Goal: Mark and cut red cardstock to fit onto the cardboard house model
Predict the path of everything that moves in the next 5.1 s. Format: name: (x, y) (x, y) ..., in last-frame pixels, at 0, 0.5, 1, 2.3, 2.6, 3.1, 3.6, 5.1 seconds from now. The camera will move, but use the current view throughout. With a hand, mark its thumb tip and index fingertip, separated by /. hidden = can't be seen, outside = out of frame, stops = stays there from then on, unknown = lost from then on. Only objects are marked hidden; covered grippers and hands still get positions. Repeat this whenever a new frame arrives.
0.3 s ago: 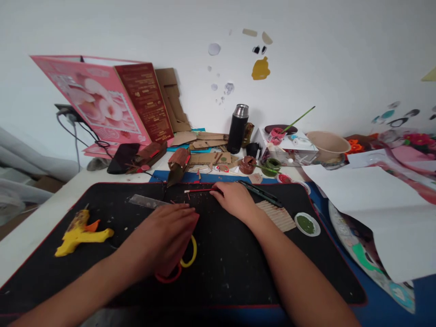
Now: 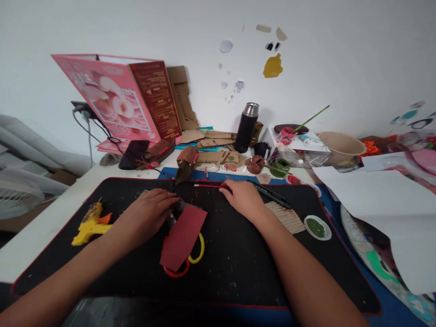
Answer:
red cardstock piece: (183, 236) (183, 236) (184, 236) (160, 249) (198, 216) (210, 204) (209, 206) (209, 199)
red and yellow handled scissors: (180, 247) (180, 247) (178, 239) (157, 233) (161, 231) stops
left hand: (171, 208)/(181, 201) (180, 205)/(188, 198) (198, 259)/(216, 235) (176, 219)/(183, 212) (210, 194)/(207, 190) (215, 182)/(216, 180) (206, 232)/(215, 204) (175, 212)/(183, 207)
right hand: (221, 189)/(224, 188) (224, 188)/(226, 186) (220, 190)/(222, 188) (219, 191)/(222, 189) (219, 191)/(223, 189) (221, 192)/(223, 189) (223, 190)/(223, 187) (241, 183)/(242, 185)

